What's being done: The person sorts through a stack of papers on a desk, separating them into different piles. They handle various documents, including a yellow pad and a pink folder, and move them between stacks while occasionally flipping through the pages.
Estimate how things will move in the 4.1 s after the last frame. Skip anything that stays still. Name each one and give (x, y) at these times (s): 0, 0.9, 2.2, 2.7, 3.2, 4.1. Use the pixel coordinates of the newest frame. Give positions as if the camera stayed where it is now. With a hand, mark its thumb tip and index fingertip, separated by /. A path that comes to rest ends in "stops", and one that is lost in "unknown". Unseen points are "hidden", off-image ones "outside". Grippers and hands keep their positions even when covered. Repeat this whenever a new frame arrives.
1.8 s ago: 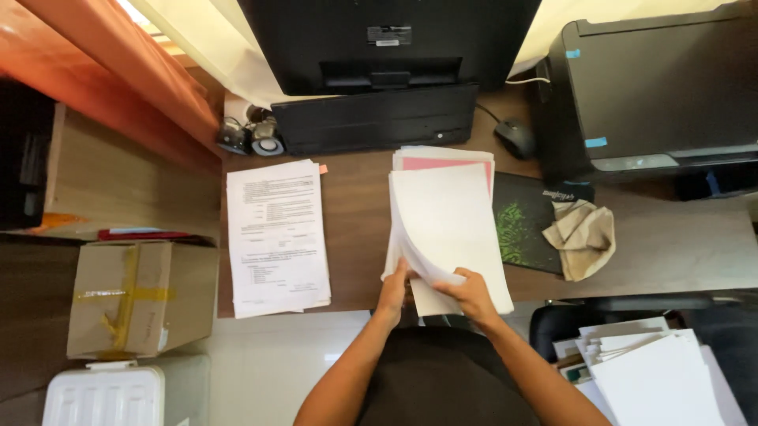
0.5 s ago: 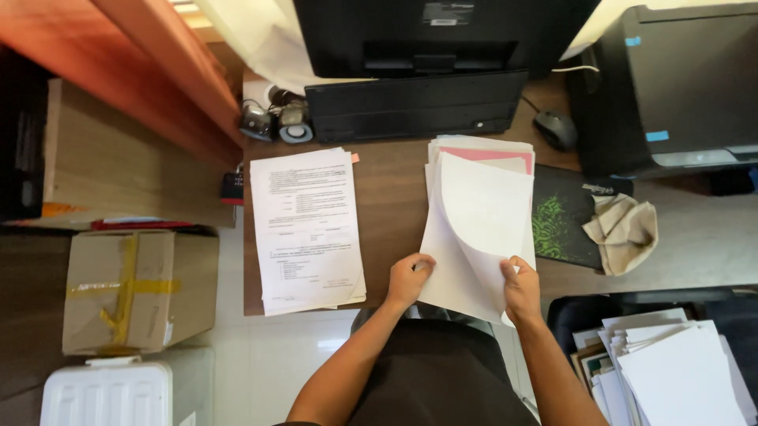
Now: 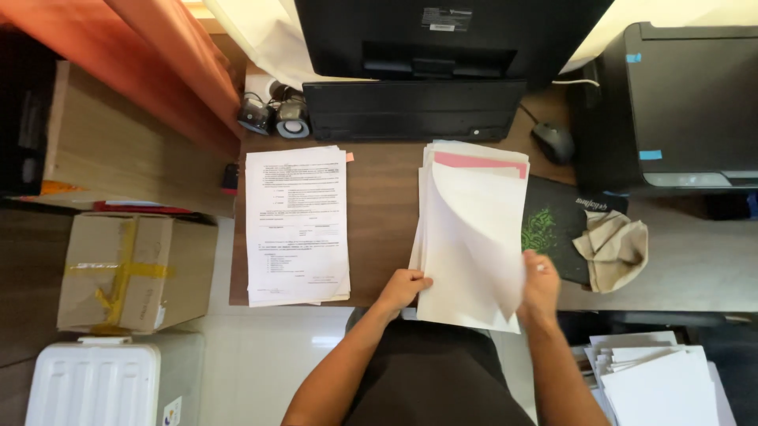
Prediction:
bundle of white sheets: (471, 245) (493, 227) (488, 239) (480, 243) (553, 250) (352, 213)
left hand: (431, 277)/(435, 280) (481, 255)/(488, 254) (464, 270)/(464, 264) (469, 285)/(456, 273) (485, 289)/(484, 280) (301, 258)/(276, 233)
right hand: (528, 252)/(526, 264) (518, 269)/(513, 259) (570, 253)/(554, 236) (535, 263)/(536, 241) (573, 247)/(562, 233) (389, 224)/(386, 211)

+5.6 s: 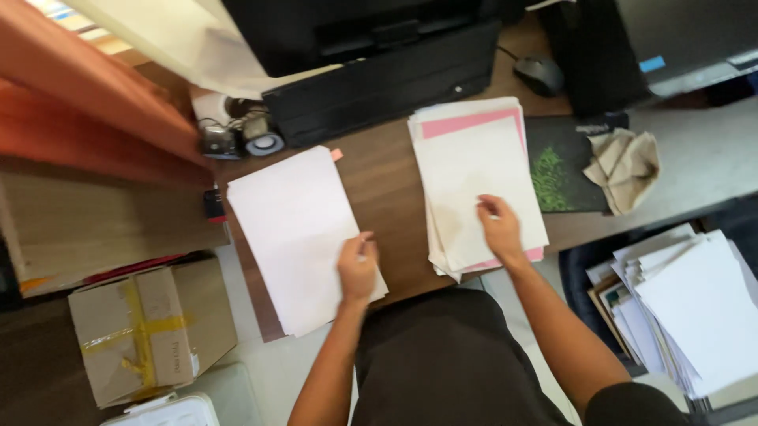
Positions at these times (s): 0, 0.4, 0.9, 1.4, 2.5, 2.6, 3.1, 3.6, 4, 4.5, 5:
cream paper packet with pink sheet: (480, 192) (480, 192) (480, 192) (496, 201) (522, 203) (520, 203) (563, 215) (525, 136) (510, 190) (516, 186) (494, 195)
left hand: (371, 244)/(369, 234) (464, 243)/(438, 222) (466, 251)/(439, 235) (477, 242)/(455, 231) (508, 242)/(471, 224) (505, 247)/(476, 228) (529, 225)/(535, 215) (477, 217)/(460, 205) (465, 237)/(467, 240) (488, 241)/(490, 232) (447, 240)/(431, 218)
right hand: (480, 208)/(481, 197) (488, 244)/(488, 229) (506, 248)/(505, 227) (519, 248)/(512, 227) (539, 229)/(529, 207) (539, 228)/(529, 206) (583, 211)/(564, 176) (586, 160)/(573, 154) (574, 198)/(591, 164) (506, 241)/(498, 215) (553, 185)/(559, 171)

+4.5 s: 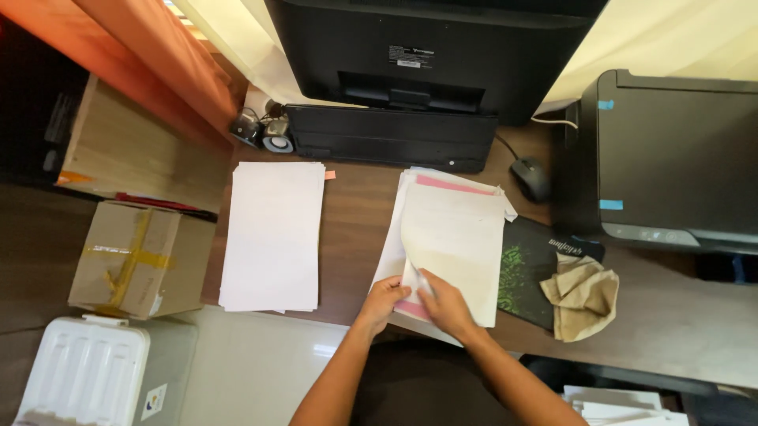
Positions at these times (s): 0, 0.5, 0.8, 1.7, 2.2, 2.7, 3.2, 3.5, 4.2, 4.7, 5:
cream paper packet with pink sheet: (452, 251) (432, 252) (433, 250) (431, 249) (427, 246) (426, 247) (423, 252) (431, 245) (439, 249) (429, 251) (419, 249)
left hand: (409, 289)/(416, 283) (374, 273)/(373, 249) (373, 268)/(372, 257) (386, 280)/(392, 281) (394, 279)/(388, 284) (412, 269)/(417, 270) (425, 269)/(428, 266) (387, 269)/(371, 248) (350, 265)/(349, 258) (358, 267)/(356, 255) (394, 265)/(393, 265)
right hand: (418, 293)/(422, 268) (480, 261)/(493, 253) (440, 281)/(439, 277) (435, 274)/(464, 257) (448, 285)/(443, 273) (439, 280)/(443, 272) (429, 294)/(435, 259) (494, 257)/(500, 236) (539, 248)/(585, 229) (495, 263)/(481, 249) (421, 292)/(428, 255)

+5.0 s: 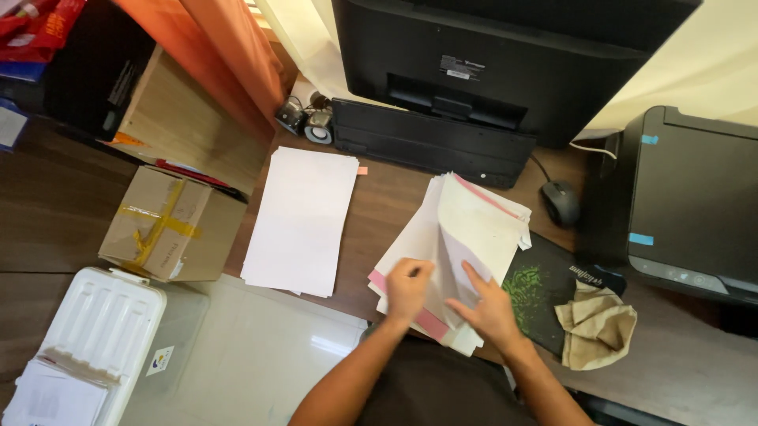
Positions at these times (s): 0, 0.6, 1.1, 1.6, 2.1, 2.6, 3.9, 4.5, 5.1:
cream paper packet with pink sheet: (456, 254) (471, 257) (476, 251) (457, 241) (454, 249) (454, 254) (460, 255) (485, 268) (470, 269)
left hand: (429, 266)/(428, 266) (411, 271)/(396, 240) (399, 242)/(398, 236) (422, 238)/(419, 238) (414, 253)/(416, 249) (411, 245)/(420, 264) (425, 276)/(410, 256) (397, 279)/(393, 274) (456, 278)/(449, 283)
right hand: (452, 297)/(465, 261) (530, 271)/(566, 250) (552, 276)/(546, 263) (452, 271)/(465, 250) (448, 273)/(452, 267) (432, 284)/(441, 289) (513, 284)/(519, 268) (597, 304)/(595, 290) (461, 306)/(466, 279)

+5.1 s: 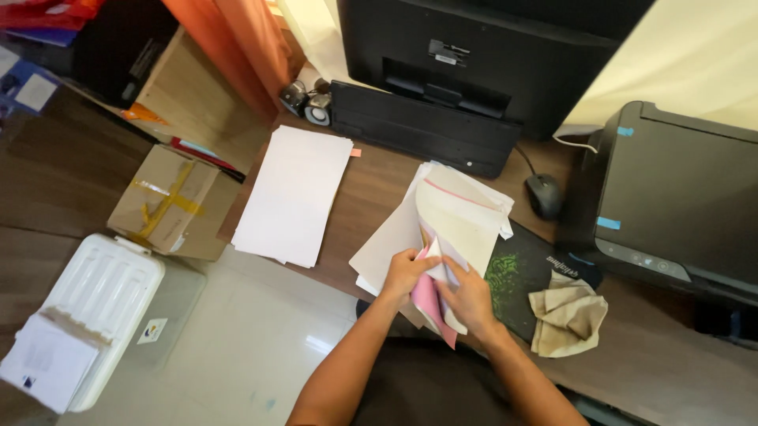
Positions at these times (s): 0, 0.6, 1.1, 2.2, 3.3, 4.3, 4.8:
cream paper packet with pink sheet: (450, 248) (459, 255) (447, 252) (440, 236) (439, 228) (492, 232) (525, 219)
left hand: (436, 256)/(430, 261) (396, 279)/(393, 264) (390, 266)/(389, 256) (425, 252)/(428, 253) (418, 232)/(420, 240) (419, 248)/(427, 240) (438, 269)/(452, 250)
right hand: (437, 282)/(445, 256) (532, 250)/(535, 253) (497, 255)/(500, 264) (420, 289)/(443, 262) (429, 270)/(436, 254) (530, 258)/(551, 244) (564, 241)/(578, 216)

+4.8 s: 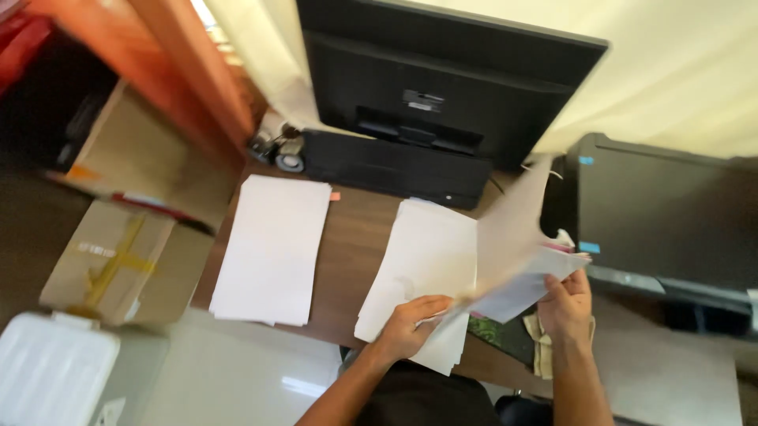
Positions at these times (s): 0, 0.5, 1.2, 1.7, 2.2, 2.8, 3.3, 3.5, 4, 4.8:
cream paper packet with pink sheet: (512, 260) (428, 282) (455, 260) (458, 275) (450, 272) (440, 273) (434, 273) (437, 278) (452, 284) (401, 295)
left hand: (438, 322)/(449, 302) (372, 307)/(374, 290) (436, 235)/(439, 218) (445, 270)/(438, 249) (358, 311)/(364, 306) (366, 289)/(359, 298) (349, 291)/(342, 274) (348, 312)/(346, 298) (375, 305)/(370, 305) (360, 302)/(351, 280)
right hand: (550, 276)/(557, 251) (487, 279)/(473, 264) (410, 319)/(408, 304) (423, 324)/(417, 318) (427, 308)/(419, 304) (436, 323)/(431, 316) (456, 325)/(458, 315) (504, 335)/(508, 334) (528, 305)/(518, 304) (463, 343)/(451, 344)

